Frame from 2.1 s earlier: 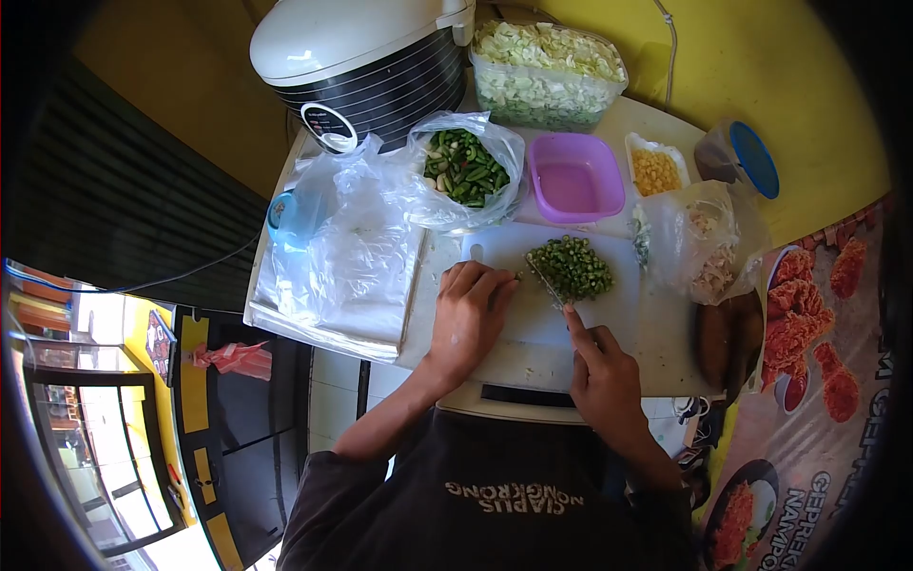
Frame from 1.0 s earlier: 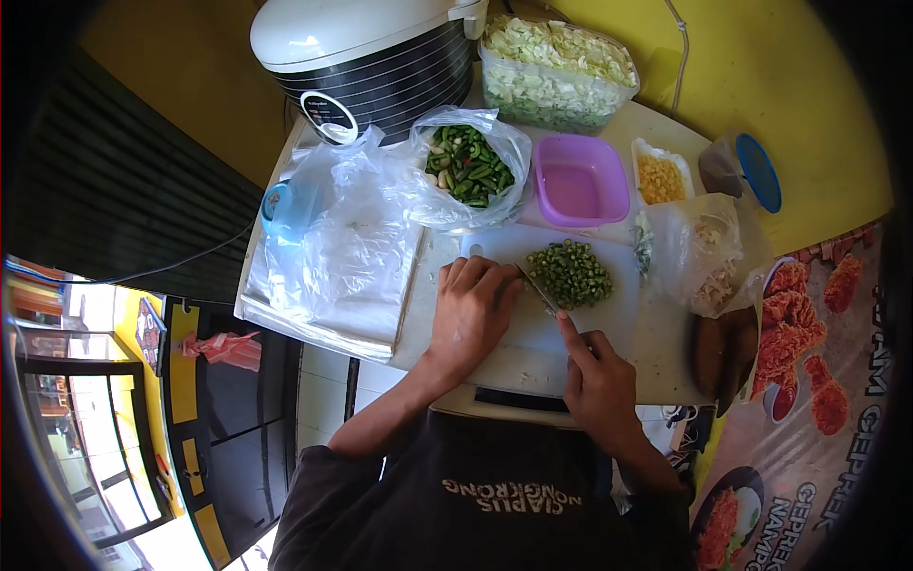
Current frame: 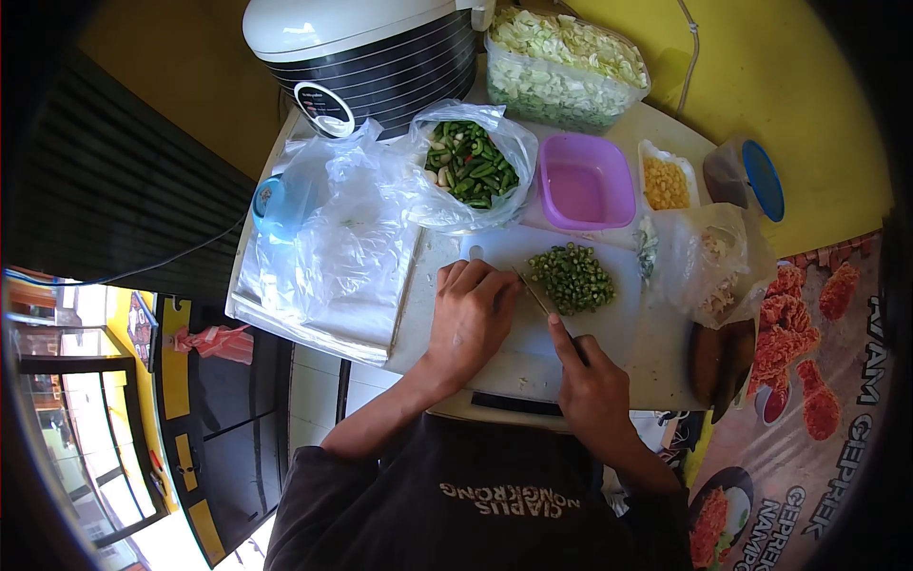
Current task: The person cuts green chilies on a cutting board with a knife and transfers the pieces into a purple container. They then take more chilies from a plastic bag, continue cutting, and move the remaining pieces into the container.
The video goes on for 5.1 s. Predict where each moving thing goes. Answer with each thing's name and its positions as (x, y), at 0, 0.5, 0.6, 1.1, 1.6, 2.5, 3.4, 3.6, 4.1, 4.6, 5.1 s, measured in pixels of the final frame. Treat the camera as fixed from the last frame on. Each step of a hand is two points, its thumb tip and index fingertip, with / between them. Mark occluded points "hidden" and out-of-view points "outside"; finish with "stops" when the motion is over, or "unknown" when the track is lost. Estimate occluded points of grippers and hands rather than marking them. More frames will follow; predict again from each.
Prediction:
small knife with black handle: (545, 308) (547, 309) (543, 304) (566, 321) (547, 300) (550, 310) (552, 316) (549, 317) (542, 307) (552, 305) (549, 315)
left hand: (513, 287)/(511, 278) (514, 288)/(512, 280) (516, 289)/(512, 281) (512, 291)/(513, 282) (468, 270)/(446, 289) (457, 188)/(464, 160) (497, 296)/(514, 279) (498, 295)/(513, 280) (500, 293)/(511, 279) (509, 291)/(517, 279) (511, 290)/(519, 276)
right hand: (569, 371)/(552, 315) (570, 374)/(557, 316) (566, 373)/(553, 315) (591, 383)/(585, 335) (565, 360)/(558, 313) (572, 369)/(566, 322) (576, 376)/(565, 325) (575, 380)/(564, 329) (566, 372)/(554, 316) (571, 371)/(566, 318) (573, 380)/(563, 324)

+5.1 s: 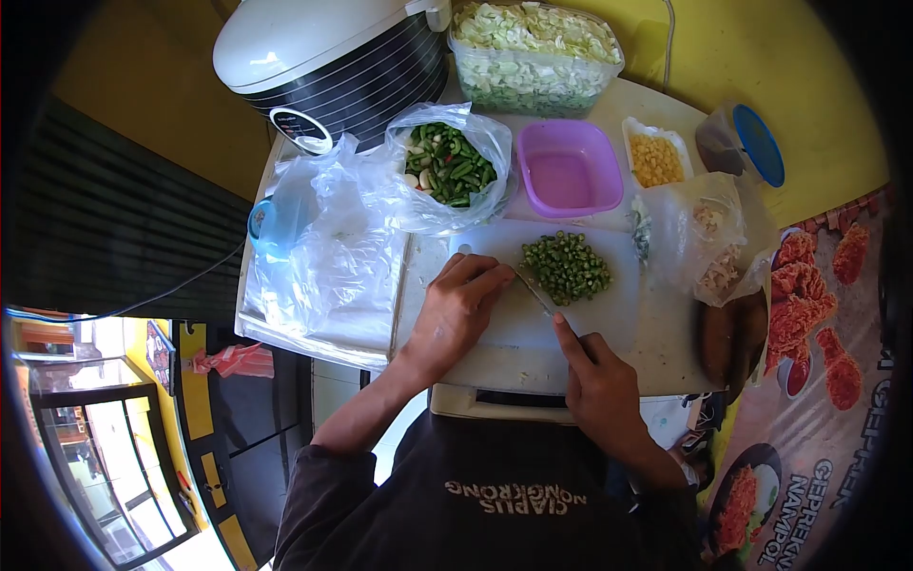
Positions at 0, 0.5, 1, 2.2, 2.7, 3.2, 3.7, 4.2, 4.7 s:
small knife with black handle: (544, 307) (538, 299) (544, 304) (535, 295) (531, 290) (548, 308) (544, 310) (532, 293) (539, 303)
right hand: (574, 371)/(557, 315) (569, 364)/(548, 306) (575, 368)/(561, 314) (566, 357)/(555, 306) (560, 351)/(549, 300) (574, 361)/(569, 317) (569, 361)/(560, 318) (557, 354)/(549, 303) (564, 356)/(558, 311)

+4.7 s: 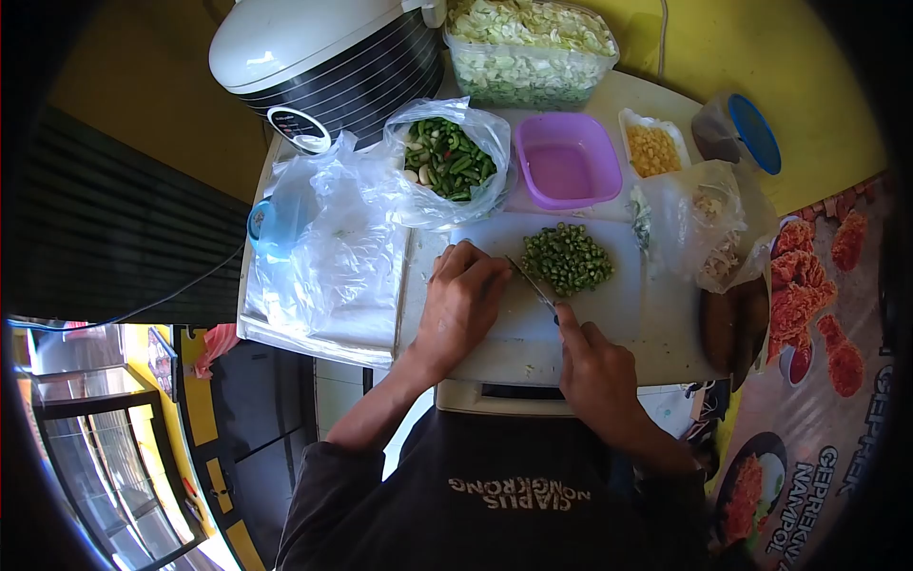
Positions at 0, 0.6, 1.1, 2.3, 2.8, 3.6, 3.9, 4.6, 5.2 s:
green chili: hidden hidden hidden hidden hidden hidden hidden (444, 188) (507, 281)
left hand: (503, 275)/(502, 264) (499, 277)/(500, 267) (501, 275)/(500, 266) (456, 256)/(458, 259) (463, 257)/(464, 251) (421, 162)/(422, 148) (440, 171)/(444, 152) (432, 190)/(445, 165) (509, 301)/(506, 269)

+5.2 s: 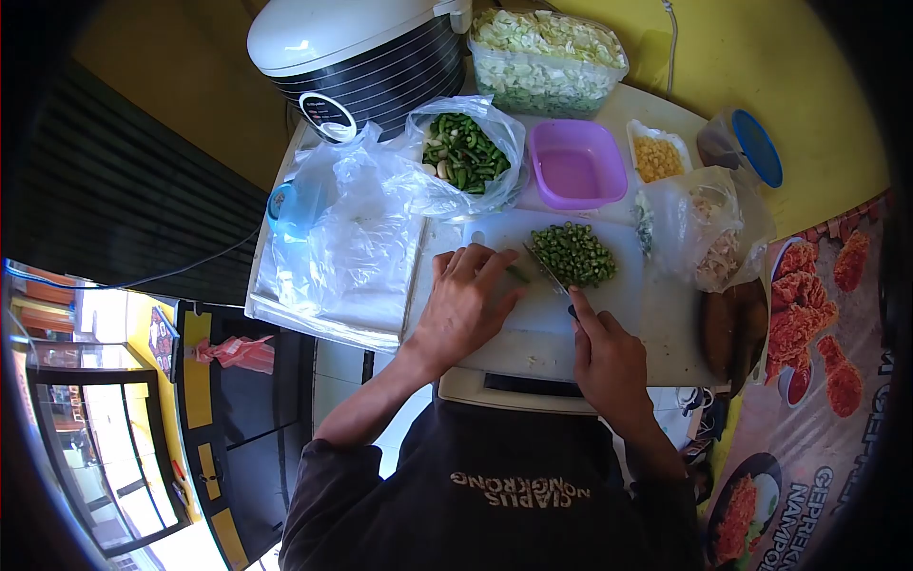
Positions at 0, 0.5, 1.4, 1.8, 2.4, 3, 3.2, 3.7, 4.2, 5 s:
left hand: (516, 292)/(515, 260) (508, 274)/(509, 264) stops
right hand: (578, 331)/(573, 287) (583, 353)/(570, 304) (569, 345)/(550, 286) (584, 354)/(569, 301) (583, 348)/(567, 298) (572, 343)/(554, 285) (582, 359)/(566, 304) (584, 340)/(571, 291) (582, 350)/(567, 300) (567, 345)/(550, 287)

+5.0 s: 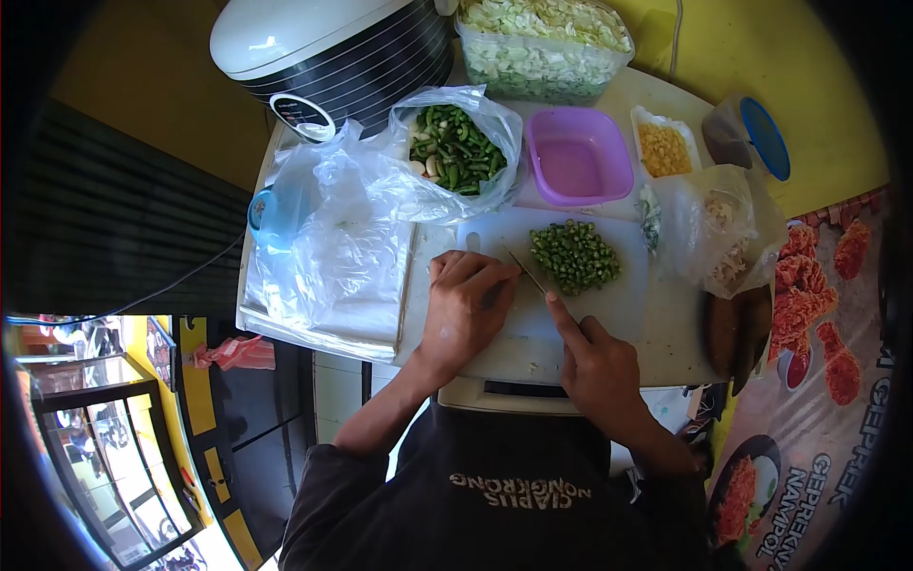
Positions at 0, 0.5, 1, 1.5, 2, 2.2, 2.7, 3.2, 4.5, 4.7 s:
small knife with black handle: (541, 287) (561, 291) (548, 297) (537, 287) (546, 296) (554, 288) (544, 300) stops
left hand: (510, 282)/(513, 270) (510, 280)/(504, 266) (509, 279)/(510, 269) (510, 279)/(511, 269) (509, 279)/(498, 253) (509, 278)/(497, 252) (509, 277)/(499, 253) (509, 277)/(497, 255) (507, 277)/(496, 244) (507, 278)/(497, 251)
right hand: (569, 350)/(551, 294) (588, 351)/(577, 299) (579, 355)/(562, 305) (565, 345)/(546, 290) (575, 353)/(561, 302) (581, 350)/(568, 298) (572, 357)/(557, 307) stops

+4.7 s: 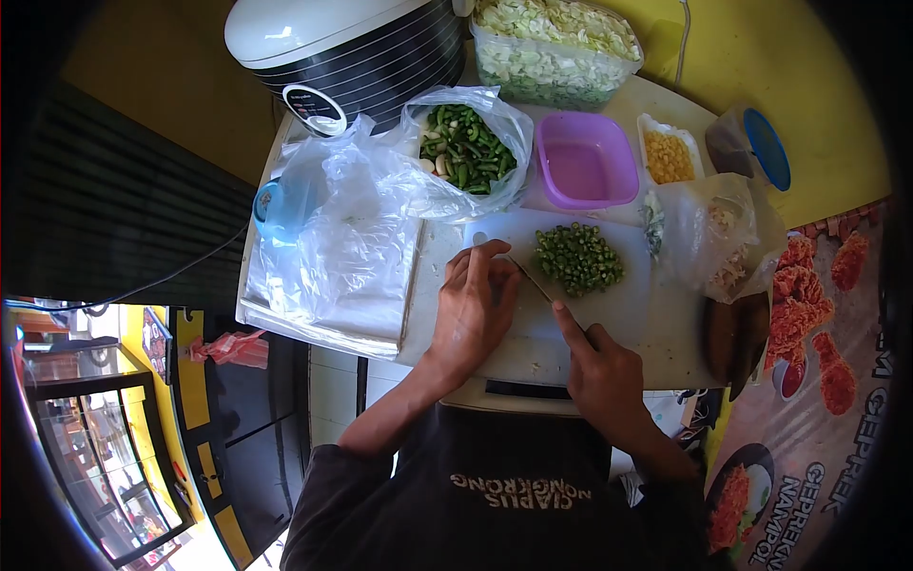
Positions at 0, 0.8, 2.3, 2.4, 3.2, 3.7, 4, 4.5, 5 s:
small knife with black handle: (545, 295) (556, 304) (628, 274) (623, 275) (623, 259) (624, 269) (603, 275) (621, 267) (617, 270)
purple plastic container: (586, 160) (586, 160) (586, 160) (586, 160) (586, 160) (595, 157) (602, 170) (588, 167) (582, 167)
left hand: (513, 278)/(504, 251) (497, 267)/(490, 236) (526, 247)/(550, 217) (532, 244)/(552, 216) (569, 233)/(588, 200) (561, 221)/(579, 190) (551, 205)/(567, 189) (537, 227)/(543, 210) (535, 206)/(546, 191)
right hand: (576, 359)/(557, 303) (581, 360)/(573, 310) (641, 321)/(641, 287) (639, 323)/(637, 290) (644, 306)/(638, 271) (642, 316)/(639, 283) (625, 321)/(618, 286) (629, 311)/(634, 278) (624, 312)/(630, 279)

